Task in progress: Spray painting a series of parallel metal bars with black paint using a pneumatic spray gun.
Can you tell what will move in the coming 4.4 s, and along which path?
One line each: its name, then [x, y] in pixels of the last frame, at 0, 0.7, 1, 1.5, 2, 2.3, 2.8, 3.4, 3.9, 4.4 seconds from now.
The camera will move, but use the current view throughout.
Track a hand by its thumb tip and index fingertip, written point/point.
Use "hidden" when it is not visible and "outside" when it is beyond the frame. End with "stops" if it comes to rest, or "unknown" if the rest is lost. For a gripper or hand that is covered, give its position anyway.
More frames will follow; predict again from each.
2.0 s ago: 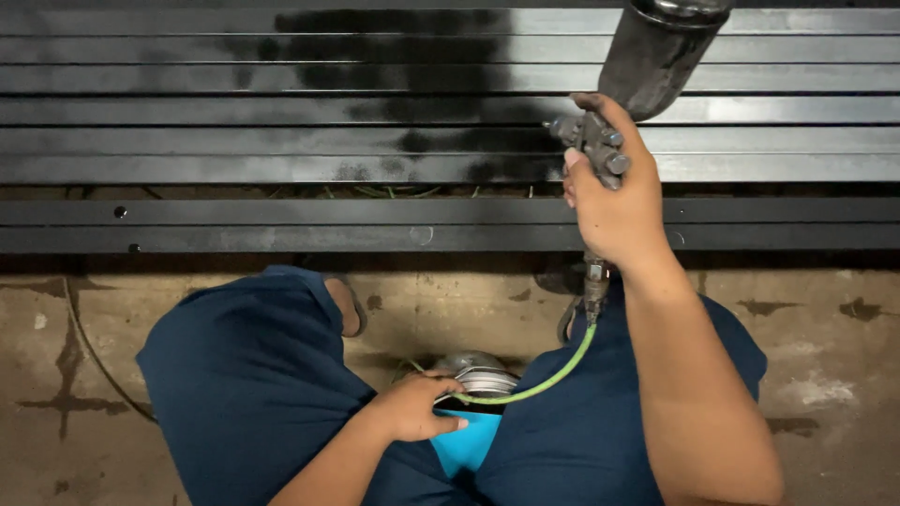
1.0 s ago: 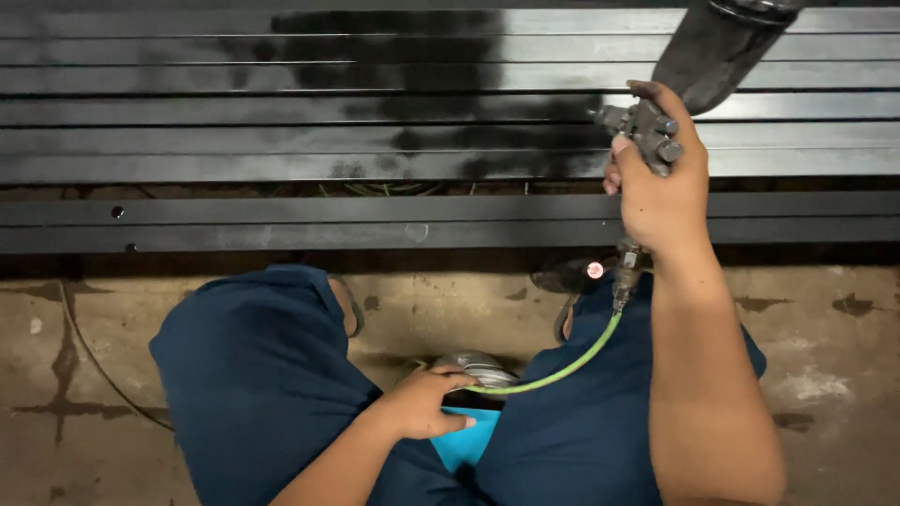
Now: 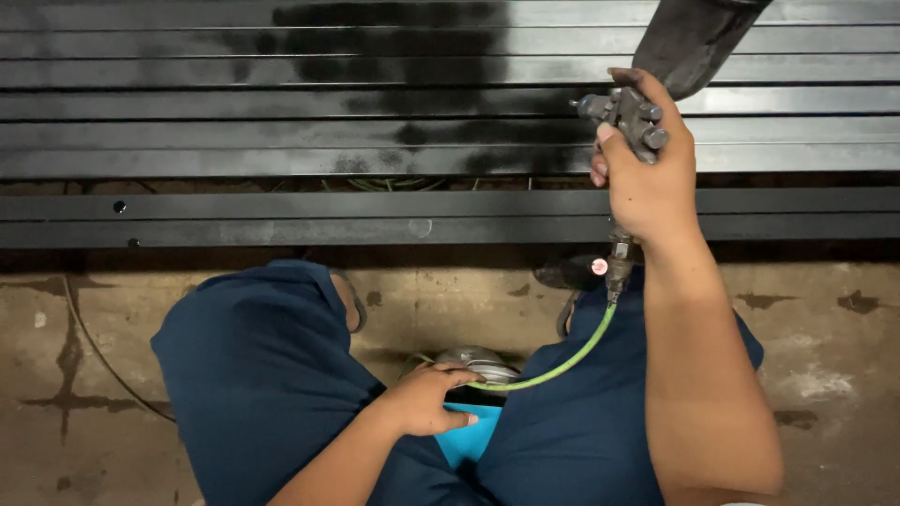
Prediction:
metal spray gun with paint cup: [637, 114] [643, 112] [612, 112] [570, 109] [591, 106] [633, 110] [592, 120] [556, 119] [633, 125] [672, 114]
right hand: [610, 128]/[607, 79] [622, 126]/[619, 76] [584, 126]/[582, 79] [544, 128]/[535, 76] [568, 124]/[561, 74] [609, 124]/[610, 74] [567, 133]/[560, 87] [531, 137]/[519, 88] [612, 142]/[604, 93] [639, 126]/[646, 78]

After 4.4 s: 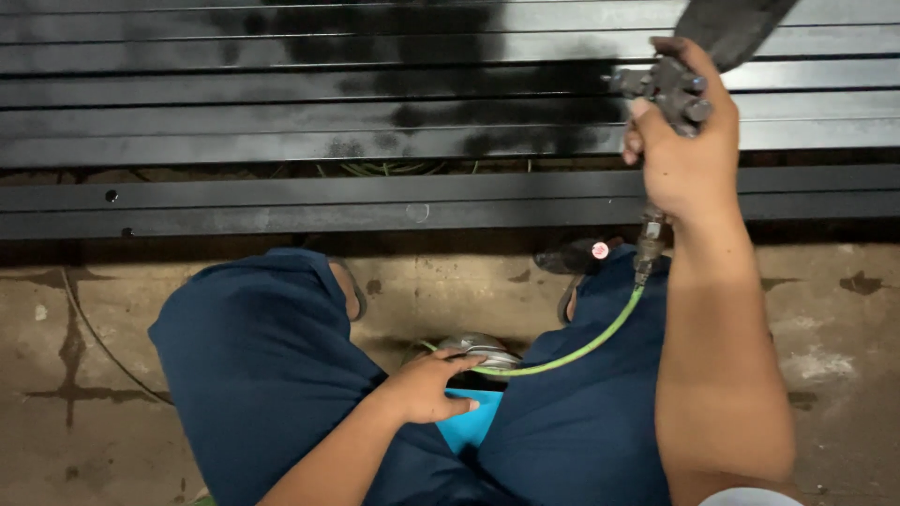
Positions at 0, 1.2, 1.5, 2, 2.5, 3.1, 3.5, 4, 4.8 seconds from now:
metal spray gun with paint cup: [676, 87] [557, 111] [552, 110] [574, 103] [604, 68] [635, 72] [685, 67] [663, 68] [670, 68]
green air hose: [584, 350] [569, 378] [570, 375] [574, 377] [545, 342] [555, 341] [580, 337] [579, 341] [585, 345]
right hand: [643, 101]/[649, 50] [528, 133]/[513, 81] [526, 131]/[507, 84] [547, 123]/[532, 73] [570, 73]/[570, 28] [606, 85]/[605, 30] [657, 87]/[661, 27] [630, 87]/[635, 29] [637, 89]/[640, 30]

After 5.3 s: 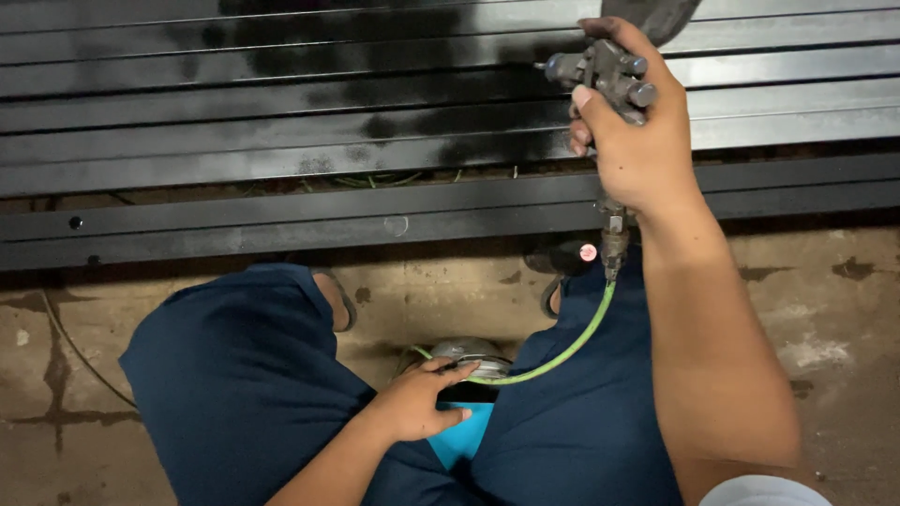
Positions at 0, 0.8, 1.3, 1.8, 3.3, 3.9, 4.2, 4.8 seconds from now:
metal spray gun with paint cup: [616, 70] [593, 69] [541, 68] [542, 65] [570, 38] [555, 29] [590, 27] [648, 24]
green air hose: [565, 356] [560, 354] [545, 355] [545, 349] [551, 335] [543, 328] [554, 325] [569, 324]
right hand: [587, 92]/[580, 33] [565, 90]/[559, 33] [516, 95]/[500, 33] [516, 91]/[502, 29] [538, 65]/outside [525, 54]/[527, 9] [559, 56]/[564, 11] [612, 51]/[629, 3]

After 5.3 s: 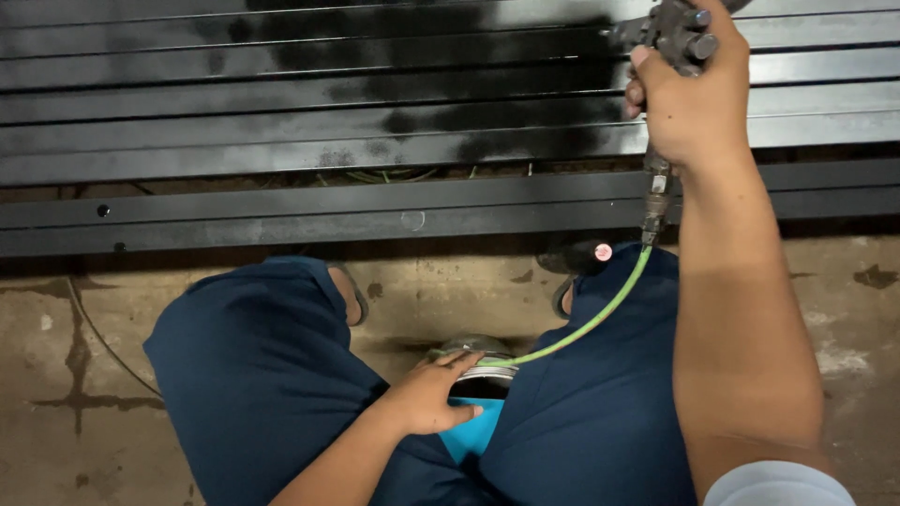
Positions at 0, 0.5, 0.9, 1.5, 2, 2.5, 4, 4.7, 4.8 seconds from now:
metal spray gun with paint cup: [681, 24] [610, 28] [635, 31] [588, 37] [599, 21] [635, 20] [571, 19] [660, 24] [674, 22]
green air hose: [591, 326] [582, 335] [586, 330] [582, 339] [556, 322] [568, 316] [556, 317] [588, 316] [593, 315]
right hand: [644, 48]/[655, 6] [578, 59]/[588, 16] [603, 55]/[611, 7] [554, 70]/[557, 19] [566, 40]/[571, 17] [602, 39]/[612, 14] [539, 37]/[548, 17] [627, 41]/[635, 23] [642, 40]/[651, 10]

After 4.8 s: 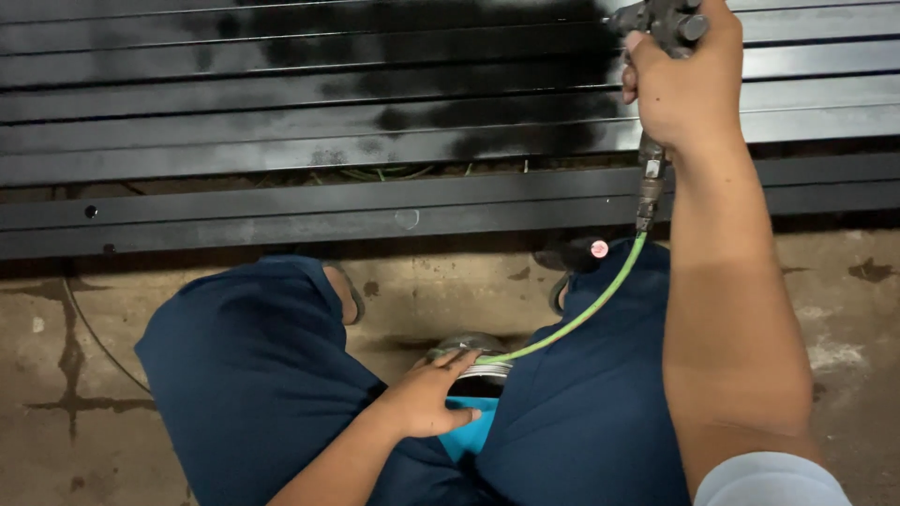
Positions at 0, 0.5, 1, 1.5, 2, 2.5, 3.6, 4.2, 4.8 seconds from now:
metal spray gun with paint cup: [671, 15] [683, 9] [696, 4] [696, 3] outside outside outside outside outside
green air hose: [591, 312] [594, 306] [595, 298] [596, 296] [594, 299] [593, 302] [564, 300] [589, 290] [591, 305]
right hand: [638, 34]/[647, 3] [647, 21]/[665, 15] [663, 12]/outside [663, 9]/outside [659, 11]/outside outside [545, 1]/outside outside [594, 6]/outside

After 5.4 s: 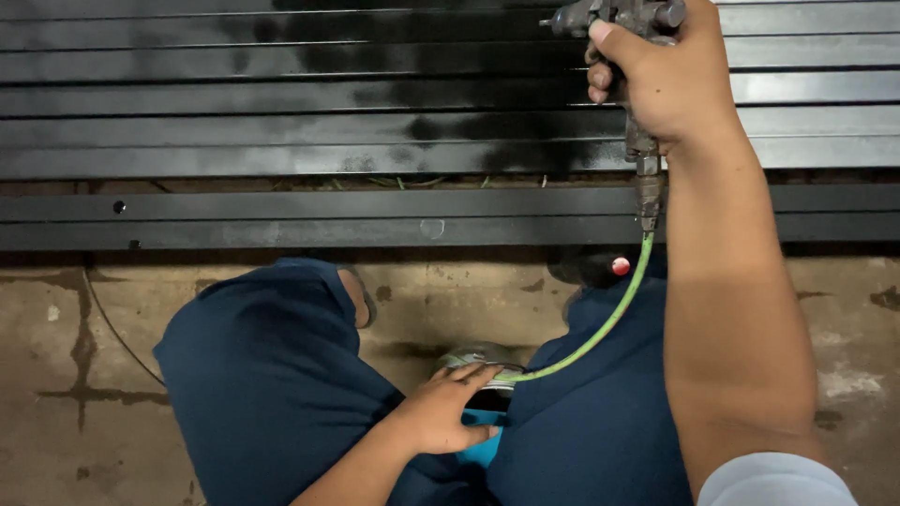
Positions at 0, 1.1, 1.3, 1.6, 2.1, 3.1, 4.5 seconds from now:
metal spray gun with paint cup: [633, 13] [749, 14] [697, 126] [668, 126] [631, 118] [659, 131] [668, 120]
green air hose: [606, 327] [622, 310] [617, 310] [608, 312] [591, 312] [598, 312] [604, 308]
right hand: [598, 27]/[622, 12] [715, 13]/outside [692, 12]/[711, 0] [651, 7]/[661, 9] [598, 11]/[609, 8] [635, 12]/[650, 0] [646, 6]/[664, 8]

